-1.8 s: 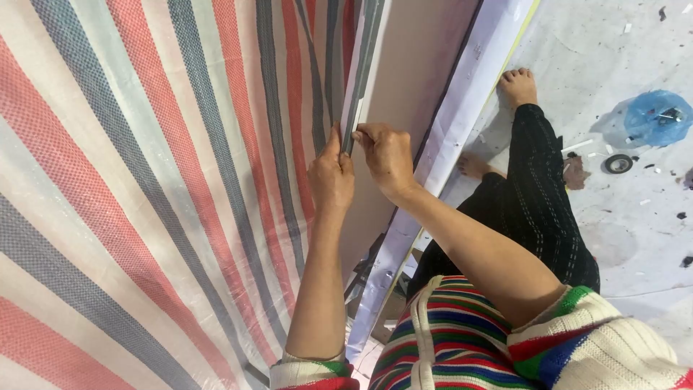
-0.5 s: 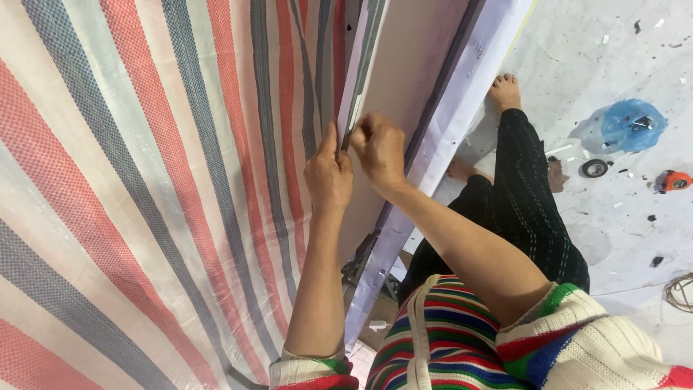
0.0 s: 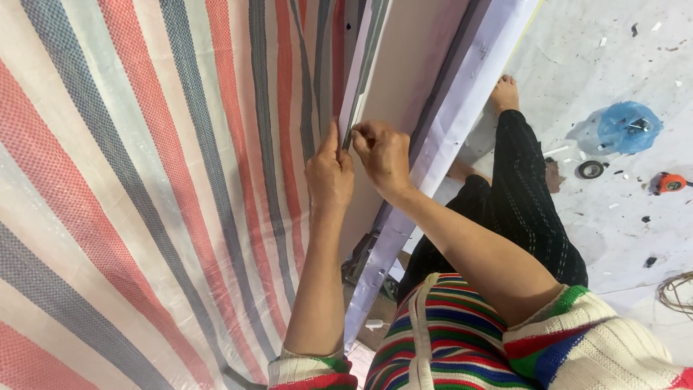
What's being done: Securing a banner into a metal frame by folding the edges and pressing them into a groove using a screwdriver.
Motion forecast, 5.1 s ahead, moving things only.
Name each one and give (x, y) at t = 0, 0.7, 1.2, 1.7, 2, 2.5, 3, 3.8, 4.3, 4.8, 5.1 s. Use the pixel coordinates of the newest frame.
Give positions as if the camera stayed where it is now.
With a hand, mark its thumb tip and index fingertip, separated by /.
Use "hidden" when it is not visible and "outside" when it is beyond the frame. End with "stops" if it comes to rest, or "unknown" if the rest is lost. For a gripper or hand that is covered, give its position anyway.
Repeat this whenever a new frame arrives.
white-edged printed banner: (379, 97) (379, 103) (378, 102) (381, 97) (381, 91) (386, 89) (374, 127) (382, 123) (397, 122) (391, 123) (384, 126)
white tape backing strip: (358, 108) (359, 110) (361, 106) (361, 111) (362, 109) (380, 123) hidden hidden hidden hidden hidden
left hand: (342, 155)/(336, 123) (342, 154)/(335, 121) (341, 153)/(336, 121) (342, 155)/(337, 122) (348, 152)/(336, 120) (349, 137)/(335, 107) (352, 156)/(332, 143) (356, 151)/(377, 141) (388, 146)/(387, 142) (388, 146)/(390, 143) (375, 147)/(384, 145)
right hand: (355, 134)/(353, 133) (357, 136)/(354, 133) (354, 131)/(354, 130) (373, 129)/(371, 127) (371, 121)/(372, 122) (391, 133)/(388, 143) unknown

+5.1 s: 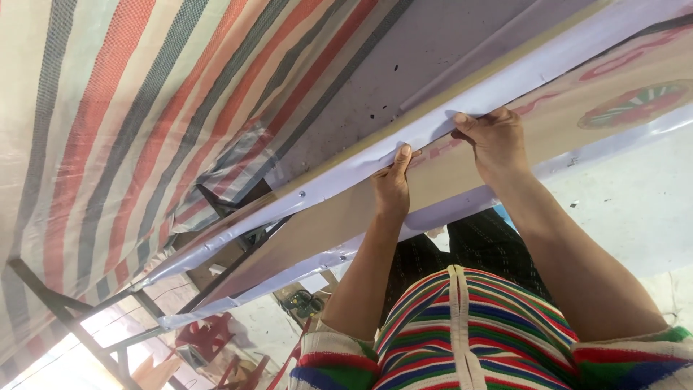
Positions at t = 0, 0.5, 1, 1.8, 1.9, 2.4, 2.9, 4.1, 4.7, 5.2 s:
white-edged printed banner: (428, 135) (429, 139) (426, 135) (449, 113) (452, 112) (444, 113) (446, 110) (440, 116) (410, 128) (427, 122)
left hand: (407, 146)/(412, 149) (404, 152)/(404, 149) (413, 144)/(411, 145) (432, 124)/(422, 98) (439, 129)/(432, 107) (426, 131)/(429, 106) (425, 128)/(425, 108) (434, 123)/(419, 116) (399, 146)/(382, 140) (432, 132)/(412, 124)
right hand: (456, 119)/(462, 110) (451, 123)/(459, 115) (444, 134)/(451, 120) (435, 129)/(441, 112) (432, 126)/(439, 111) (436, 123)/(435, 126) (435, 121)/(436, 127) (459, 93)/(466, 103) (425, 138)/(436, 105) (432, 121)/(447, 107)

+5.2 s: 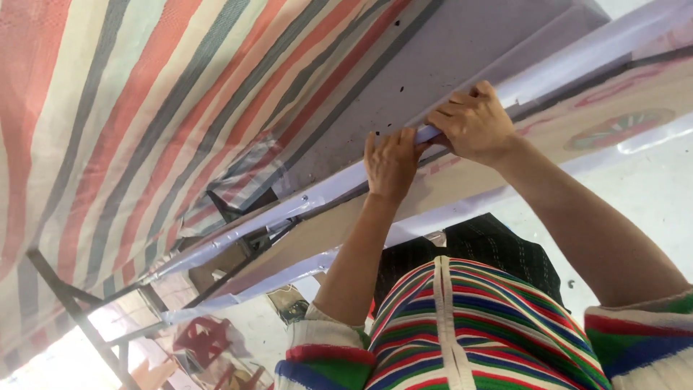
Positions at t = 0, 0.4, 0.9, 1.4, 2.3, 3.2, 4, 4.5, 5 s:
white-edged printed banner: (424, 135) (429, 135) (409, 149) (396, 159) (321, 190) (349, 173) (347, 172) (355, 171) (356, 166)
left hand: (429, 145)/(410, 137) (425, 144)/(410, 136) (380, 176)/(373, 151) (386, 235)/(382, 224) (314, 200)/(317, 184) (335, 187)/(336, 169) (328, 188)/(322, 181) (334, 185)/(332, 175) (331, 179)/(331, 175)
right hand: (428, 135)/(442, 123) (431, 127)/(438, 122) (425, 151)/(430, 124) (419, 155)/(421, 134) (326, 194)/(329, 180) (349, 186)/(347, 188) (347, 175)/(350, 182) (348, 184)/(356, 182) (388, 161)/(386, 139)

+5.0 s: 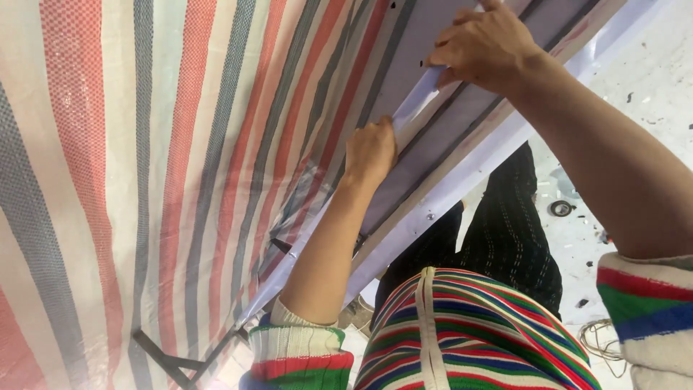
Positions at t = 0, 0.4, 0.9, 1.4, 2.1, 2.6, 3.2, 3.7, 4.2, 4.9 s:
white-edged printed banner: (409, 110) (406, 117) (414, 120) (423, 113) (381, 169) (381, 173) (393, 136) outside stops
left hand: (386, 138)/(385, 133) (382, 136)/(386, 133) (381, 139)/(384, 135) (402, 113)/(403, 112) (370, 178)/(364, 159) (356, 197)/(346, 182) (376, 182)/(353, 158) outside outside outside
right hand: (444, 84)/(432, 62) (416, 120)/(418, 94) (428, 101)/(444, 68) (423, 105)/(448, 66) (365, 178)/(375, 154) (366, 166)/(378, 146) (408, 101)/(399, 82) outside outside outside

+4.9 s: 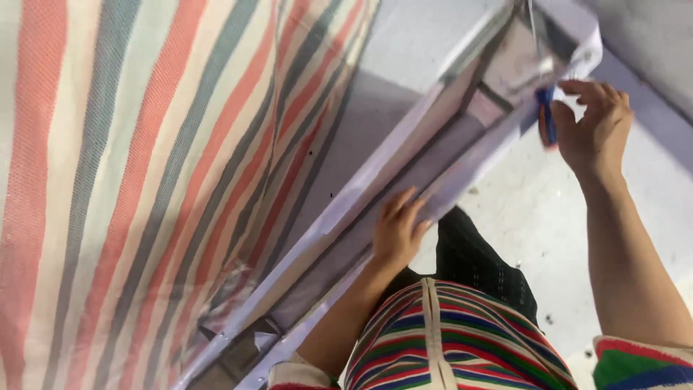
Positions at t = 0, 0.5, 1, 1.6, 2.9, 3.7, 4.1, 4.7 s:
roll of white double-sided tape: (533, 78) (533, 78) (528, 76) (524, 76) (523, 67) (525, 63) (537, 62) (543, 54)
left hand: (428, 217)/(424, 195) (503, 104)/(511, 74) (508, 105)/(511, 96) (513, 99)/(513, 97) (523, 90)/(518, 91) (519, 81)/(525, 92) (532, 80)/(531, 86) (533, 65)/(529, 84)
right hand: (559, 103)/(557, 86) (552, 86)/(547, 72) (539, 89)/(541, 77) (529, 86)/(530, 85) (536, 81)/(541, 70) (541, 81)/(545, 83) (555, 79)/(554, 79) (556, 71)/(561, 73)

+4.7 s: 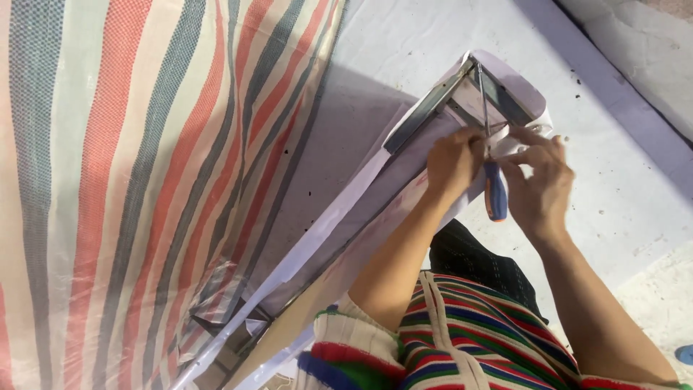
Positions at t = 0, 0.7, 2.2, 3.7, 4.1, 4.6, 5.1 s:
white-edged printed banner: (357, 206) (357, 206) (366, 187) (375, 176) stops
roll of white double-sided tape: (493, 136) (474, 159) (474, 159) (474, 159) (474, 159) (474, 159) hidden
left hand: (486, 135)/(484, 148) (422, 222)/(423, 207) (369, 185)/(359, 152) (368, 178)/(365, 153) (368, 173)/(364, 152) stops
right hand: (505, 155)/(509, 159) (476, 184)/(480, 179) (380, 164)/(385, 168) (375, 164)/(383, 169) (376, 162)/(383, 167) (378, 162)/(383, 168) (391, 162)/(409, 146)

